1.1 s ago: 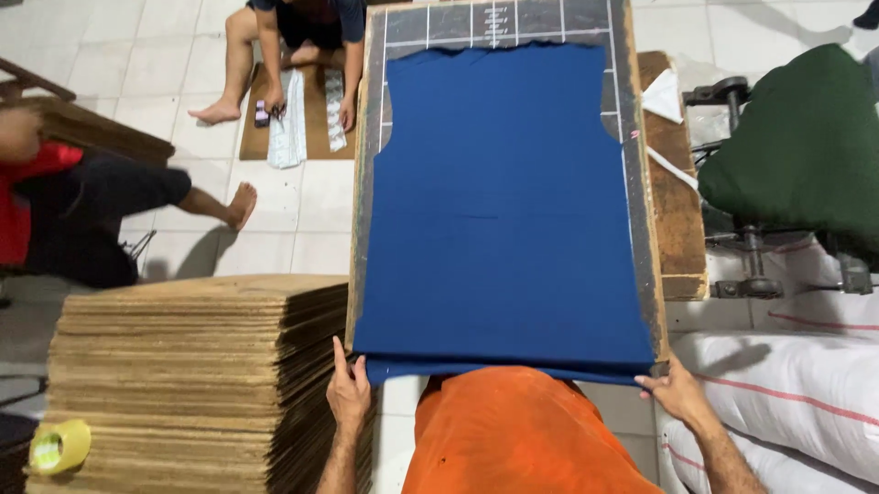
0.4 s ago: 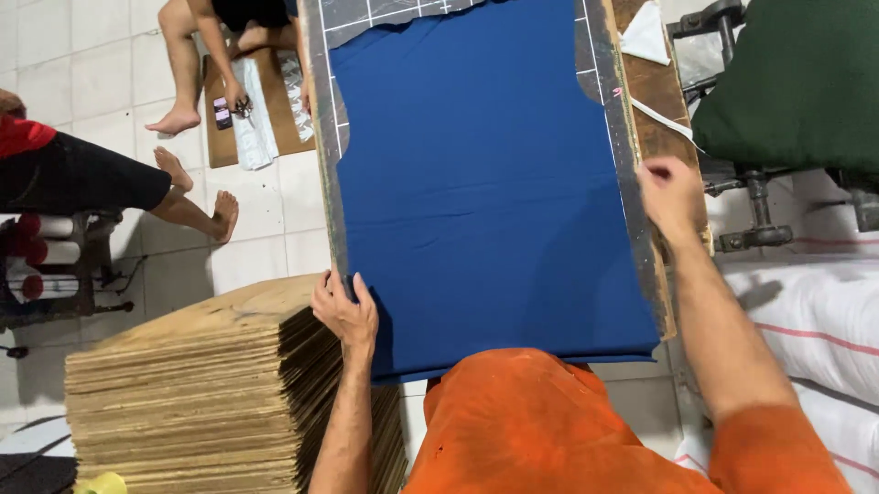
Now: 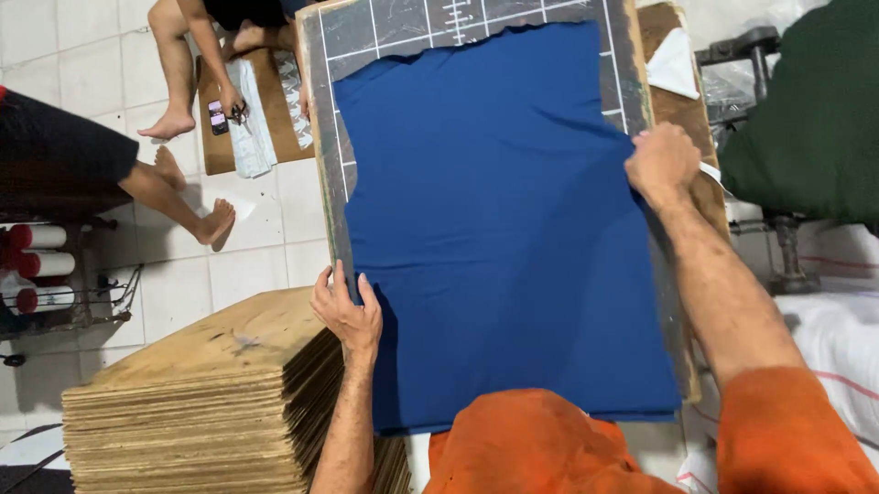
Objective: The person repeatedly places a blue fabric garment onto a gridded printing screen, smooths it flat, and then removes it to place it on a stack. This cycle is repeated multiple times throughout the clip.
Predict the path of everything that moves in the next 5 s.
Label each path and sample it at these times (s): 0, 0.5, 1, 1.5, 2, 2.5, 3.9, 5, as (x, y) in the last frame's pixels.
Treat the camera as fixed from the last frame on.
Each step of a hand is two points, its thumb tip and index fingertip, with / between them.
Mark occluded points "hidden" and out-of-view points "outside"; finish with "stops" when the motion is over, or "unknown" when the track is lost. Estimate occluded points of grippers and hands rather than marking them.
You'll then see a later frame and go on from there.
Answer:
blue fabric garment panel: (497, 236) (497, 217) (500, 182) (491, 201) (491, 211) (500, 244) (499, 202) (498, 245)
left hand: (361, 275)/(340, 261) (344, 93)/(322, 86) (362, 60)/(355, 59) (463, 99)/(438, 62) (482, 259)/(463, 223) (428, 287)/(393, 265) (601, 172)/(599, 133) (637, 417)/(663, 390)
right hand: (634, 139)/(647, 146) (590, 31)/(611, 13) (554, 19)/(563, 9) (491, 76)/(512, 25) (561, 248)/(594, 205) (608, 301)/(632, 279) (634, 148)/(640, 146) (676, 382)/(688, 365)

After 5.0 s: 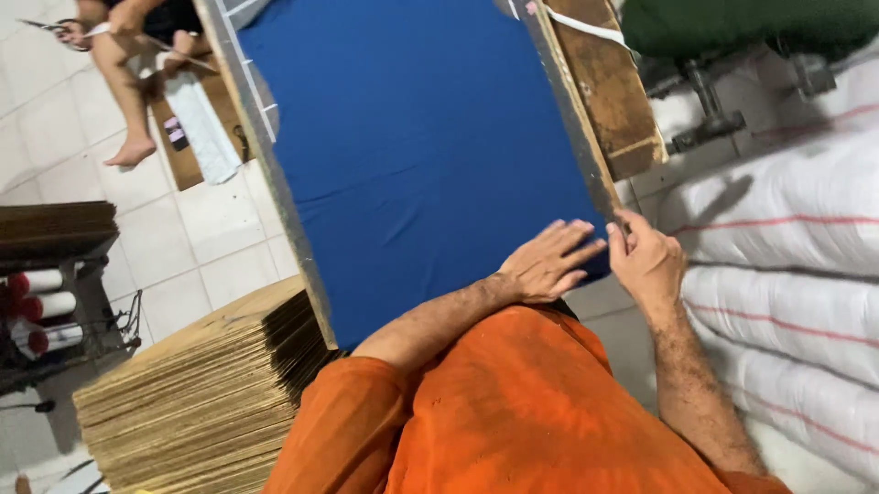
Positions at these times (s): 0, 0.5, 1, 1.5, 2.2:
blue fabric garment panel: (419, 144) (414, 142) (412, 129) (416, 90) (405, 123)
left hand: (580, 272)/(598, 240) (385, 267)/(358, 244) (367, 117)/(336, 93) outside (369, 158)/(333, 130)
right hand: (609, 230)/(617, 212) (472, 211)/(480, 173) (402, 74)/(401, 33) outside outside

